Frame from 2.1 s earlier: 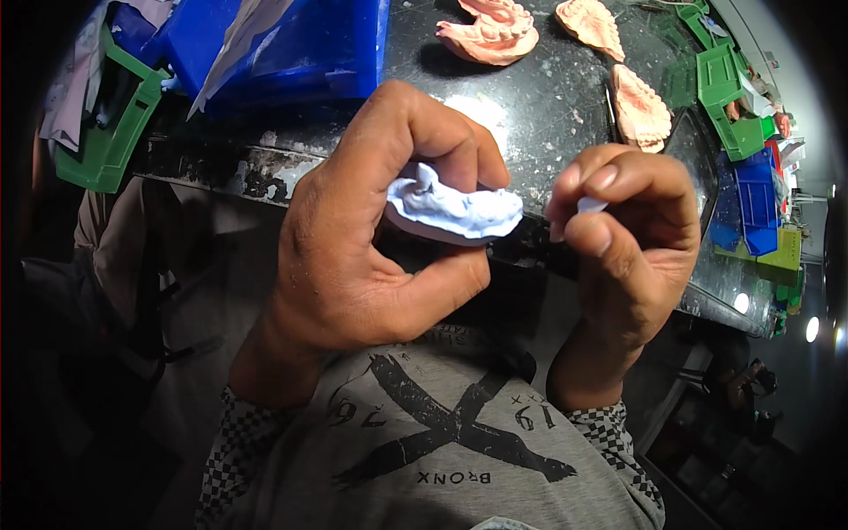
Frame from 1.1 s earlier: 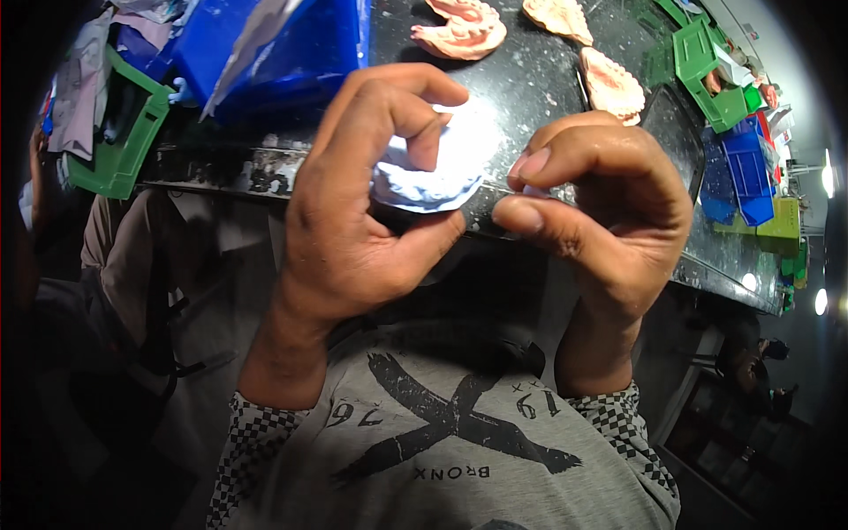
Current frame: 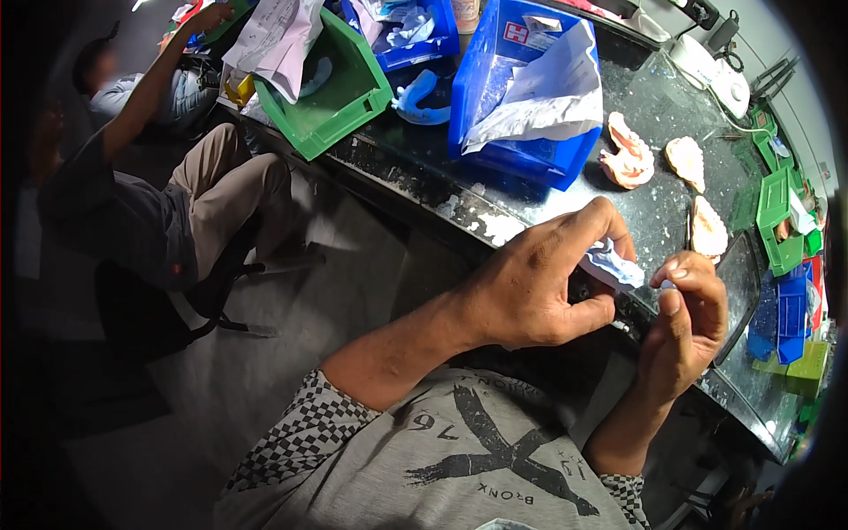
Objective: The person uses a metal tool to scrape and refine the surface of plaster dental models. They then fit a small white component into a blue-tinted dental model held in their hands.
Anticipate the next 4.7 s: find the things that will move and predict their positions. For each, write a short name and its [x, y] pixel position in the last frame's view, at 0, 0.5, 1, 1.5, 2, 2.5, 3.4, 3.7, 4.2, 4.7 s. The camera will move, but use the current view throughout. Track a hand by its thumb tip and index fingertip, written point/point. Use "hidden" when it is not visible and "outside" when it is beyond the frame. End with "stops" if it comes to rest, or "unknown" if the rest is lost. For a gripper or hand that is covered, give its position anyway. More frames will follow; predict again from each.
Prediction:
pale blue dental model: [612, 268] [611, 271] [594, 276] [588, 278] [585, 276] [586, 273] [590, 269] [592, 279] [615, 359] [603, 369]
small bluish-white tooth piece: [666, 285] [661, 288] [641, 275] [617, 280] [620, 278] [620, 278] [625, 274] [625, 285] [629, 370] [623, 378]
left hand: [600, 303]/[621, 254] [591, 292]/[613, 255] [586, 308]/[596, 247] [594, 321]/[591, 248] [595, 311]/[593, 246] [595, 307]/[596, 244] [598, 309]/[600, 244] [597, 309]/[603, 248] [619, 394]/[634, 333] [614, 399]/[629, 346]
right hand: [665, 297]/[682, 277] [658, 298]/[674, 284] [651, 287]/[674, 267] [622, 289]/[650, 269] [622, 292]/[651, 268] [624, 292]/[654, 268] [624, 290]/[655, 268] [628, 298]/[657, 277] [621, 390]/[642, 358] [616, 395]/[640, 366]

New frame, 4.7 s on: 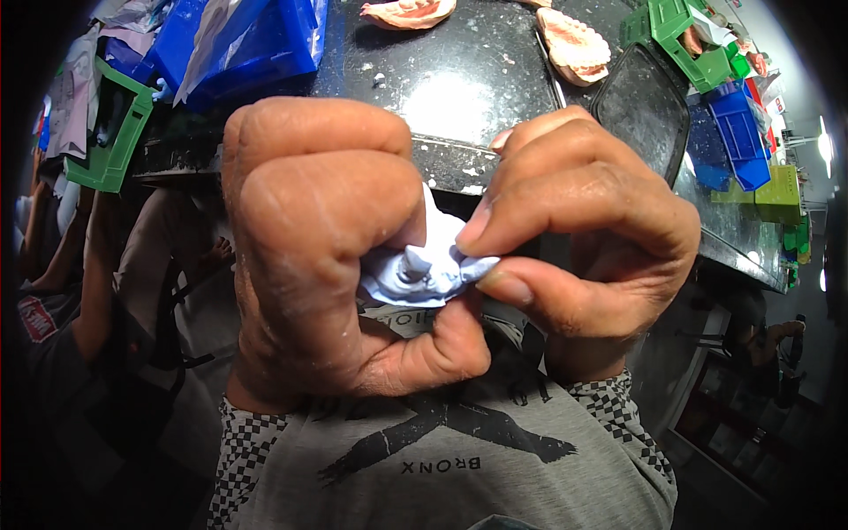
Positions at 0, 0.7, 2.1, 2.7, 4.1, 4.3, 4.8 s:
pale blue dental model: [419, 265] [409, 264] [396, 238] [368, 213] [423, 240] [407, 206] [380, 272]
small bluish-white tooth piece: [478, 266] [462, 261] [449, 236] [418, 218] [419, 189] [478, 139] [487, 187]
left hand: [489, 303]/[421, 210] [466, 290]/[390, 206] [418, 275]/[393, 187] [384, 272]/[348, 158] [351, 162]/[400, 134] [311, 127]/[393, 105] [464, 345]/[426, 131]
right hand: [486, 297]/[495, 236] [473, 285]/[480, 234] [464, 267]/[464, 225] [432, 243]/[434, 205] [444, 218]/[434, 163] [490, 161]/[507, 115] [503, 229]/[520, 163]

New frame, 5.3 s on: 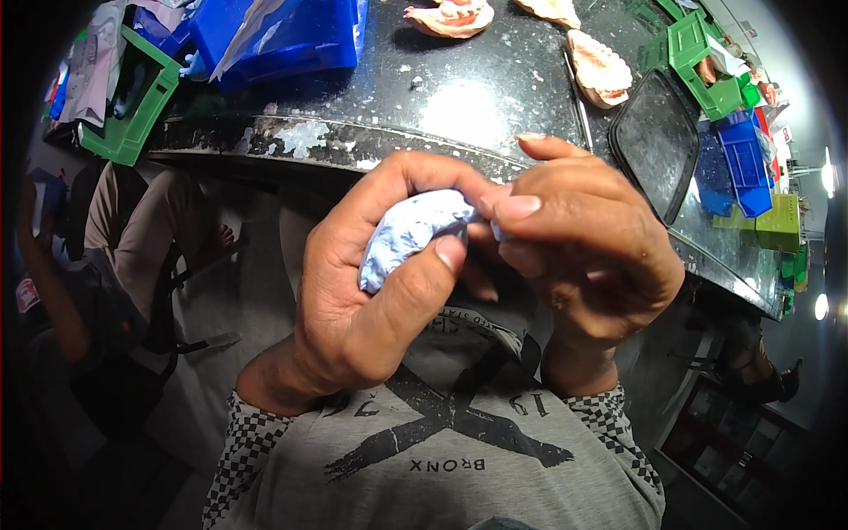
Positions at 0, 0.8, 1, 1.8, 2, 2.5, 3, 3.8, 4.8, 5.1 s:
pale blue dental model: [411, 235] [432, 241] [436, 244] [438, 260] [442, 258] [442, 261] [443, 271] [433, 272] [418, 294] [421, 255]
small bluish-white tooth piece: [498, 229] [463, 252] [470, 259] [471, 273] [472, 273] [475, 277] [477, 285] [468, 287] [460, 233] [443, 224]
left hand: [455, 248]/[470, 181] [414, 255]/[457, 213] [437, 278]/[457, 211] [454, 309]/[452, 207] [456, 309]/[457, 211] [456, 302]/[462, 219] [460, 351]/[462, 209] [449, 357]/[462, 226] [427, 198]/[476, 253] [411, 153]/[493, 237]
right hand: [501, 278]/[516, 208] [463, 283]/[472, 238] [456, 285]/[484, 244] [481, 298]/[485, 291] [478, 297]/[491, 288] [484, 301]/[490, 294] [475, 300]/[488, 300] [476, 320]/[469, 310] [473, 246]/[467, 206] [477, 201]/[463, 179]

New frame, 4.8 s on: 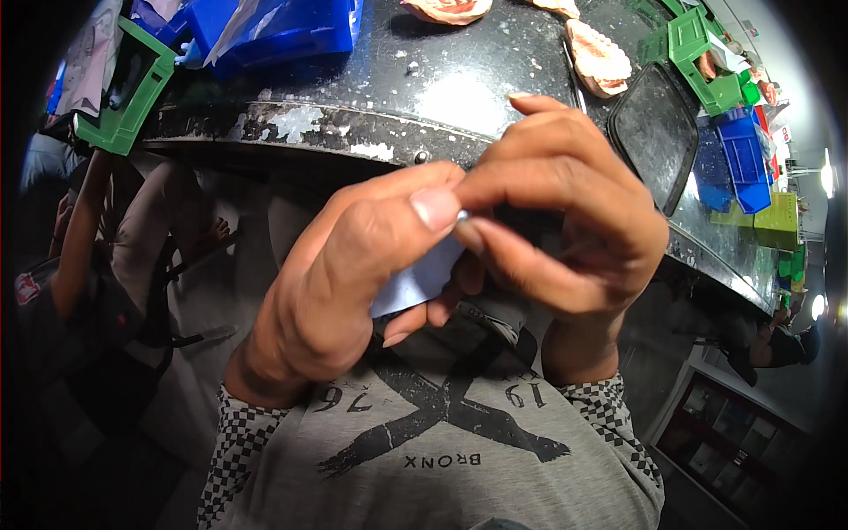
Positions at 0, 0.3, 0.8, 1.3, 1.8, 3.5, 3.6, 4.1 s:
pale blue dental model: [417, 278] [420, 240] [400, 250] [339, 332] [336, 330] [440, 323] [440, 322] [421, 278]
small bluish-white tooth piece: [461, 216] [444, 205] [407, 181] [310, 317] [307, 321] [465, 329] [466, 326] [461, 284]
left hand: [429, 175]/[477, 238] [412, 135]/[495, 223] [366, 121]/[465, 301] [271, 288]/[389, 428] [221, 286]/[352, 417] [483, 371]/[470, 245] [484, 374]/[471, 248] [456, 343]/[455, 226]
right hand: [475, 230]/[469, 188] [479, 183]/[464, 161] [556, 186]/[481, 136] [527, 405]/[474, 302] [496, 406]/[450, 309] [467, 350]/[465, 343] [467, 351]/[467, 345] [455, 295]/[480, 280]

